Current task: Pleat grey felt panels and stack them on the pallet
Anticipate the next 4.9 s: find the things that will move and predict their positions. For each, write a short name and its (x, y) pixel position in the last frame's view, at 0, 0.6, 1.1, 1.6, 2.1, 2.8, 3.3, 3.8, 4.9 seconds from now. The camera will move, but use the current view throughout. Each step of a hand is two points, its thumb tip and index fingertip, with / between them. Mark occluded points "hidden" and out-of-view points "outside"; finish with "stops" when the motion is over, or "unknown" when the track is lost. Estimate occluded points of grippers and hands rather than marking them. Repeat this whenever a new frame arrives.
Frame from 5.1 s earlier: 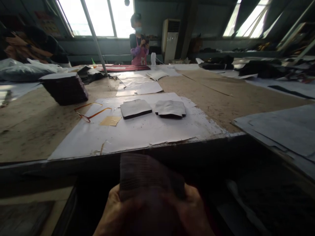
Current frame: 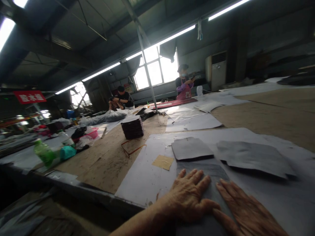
fanned stack of grey felt panels: (204, 200) (210, 216) (214, 213) (209, 203) (204, 193) (212, 219) (208, 214) (207, 211) outside
neat small stack of grey panels: (192, 149) (192, 149) (192, 149) (187, 148) (175, 145) (164, 145) stops
uneven small stack of grey panels: (253, 158) (253, 158) (244, 151) (251, 146) stops
right hand: (215, 218)/(208, 192) (241, 187)/(234, 163) (248, 163)/(231, 155) (201, 154)/(202, 147) (186, 153)/(187, 147) (202, 168)/(206, 161) (204, 170)/(204, 172) (223, 189)/(220, 175) outside

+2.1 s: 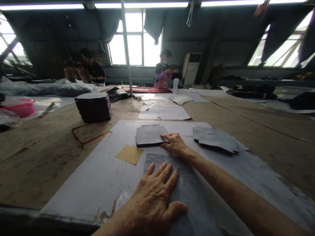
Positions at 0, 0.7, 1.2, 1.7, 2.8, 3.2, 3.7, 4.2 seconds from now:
fanned stack of grey felt panels: (177, 193) (182, 222) (178, 216) (183, 223) outside outside outside outside
neat small stack of grey panels: (152, 135) (138, 133) stops
left hand: (188, 206)/(180, 171) (188, 210)/(180, 173) (185, 208)/(173, 162) (169, 194)/(164, 183) outside unknown
right hand: (161, 143)/(162, 137) (176, 160)/(179, 153) (180, 167)/(179, 167) (206, 197)/(199, 174) outside unknown

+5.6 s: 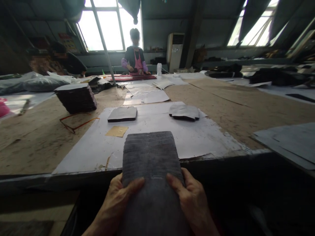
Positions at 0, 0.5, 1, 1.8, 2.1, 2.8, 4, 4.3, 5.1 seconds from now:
fanned stack of grey felt panels: (152, 184) (152, 154) (156, 162) (160, 152) (158, 150) (153, 152) (152, 136) (154, 133) (152, 133)
left hand: (145, 176)/(145, 176) (143, 153)/(144, 148) (148, 159)/(146, 152) (149, 148)/(149, 145) (147, 145)/(146, 141) (144, 131)/(139, 129) (150, 146)/(148, 126) (150, 145)/(147, 127) (139, 140)/(140, 126)
right hand: (169, 171)/(169, 176) (169, 146)/(169, 146) (171, 152)/(172, 155) (173, 152)/(176, 152) (170, 144)/(172, 142) unknown

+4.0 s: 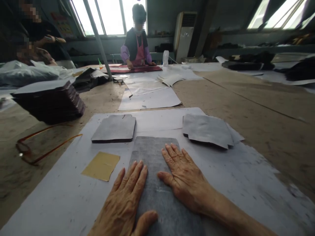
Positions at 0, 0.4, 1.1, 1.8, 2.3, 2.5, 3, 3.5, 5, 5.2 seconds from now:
fanned stack of grey felt panels: (157, 187) (160, 188) (157, 199) (159, 206) (158, 201) (157, 197) (157, 195) (157, 217) hidden hidden
left hand: (152, 212)/(149, 171) (151, 211)/(147, 169) (131, 202)/(134, 172) outside unknown
right hand: (159, 172)/(162, 151) (179, 165)/(174, 153) (180, 193)/(179, 172) outside outside (180, 207)/(177, 186) (179, 197)/(172, 168) (180, 197)/(169, 166) unknown

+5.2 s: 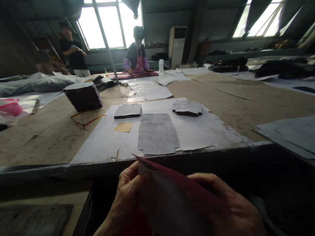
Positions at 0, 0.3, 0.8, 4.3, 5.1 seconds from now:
fanned stack of grey felt panels: (172, 197) (169, 203) (173, 216) (158, 201) (156, 209)
left hand: (151, 174)/(153, 166) (156, 187)/(152, 174) (152, 196)/(149, 183) (143, 199)/(143, 198) (137, 208)/(143, 193)
right hand: (191, 191)/(186, 181) (192, 200)/(187, 189) (191, 199)/(185, 194) (175, 199)/(172, 192) (174, 192)/(171, 186)

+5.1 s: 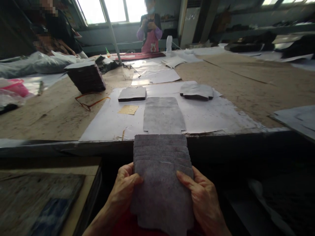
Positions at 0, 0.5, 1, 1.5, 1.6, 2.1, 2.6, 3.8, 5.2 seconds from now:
fanned stack of grey felt panels: (161, 182) (163, 183) (162, 182) (163, 182) (163, 184) (164, 179) (140, 163) (119, 116) (119, 121)
left hand: (143, 181)/(149, 169) (140, 180)/(147, 165) (141, 180)/(147, 163) (145, 170)/(148, 161) (145, 170)/(148, 162) (144, 171)/(148, 162) (122, 164)/(124, 160) (118, 120)/(113, 105) (110, 111)/(106, 114)
right hand: (179, 169)/(176, 165) (178, 168)/(176, 164) (178, 168)/(176, 165) (178, 167)/(176, 163) (179, 167)/(176, 163) (180, 167)/(179, 166) (157, 154)/(157, 155) (122, 111)/(128, 103) (135, 106)/(135, 109)

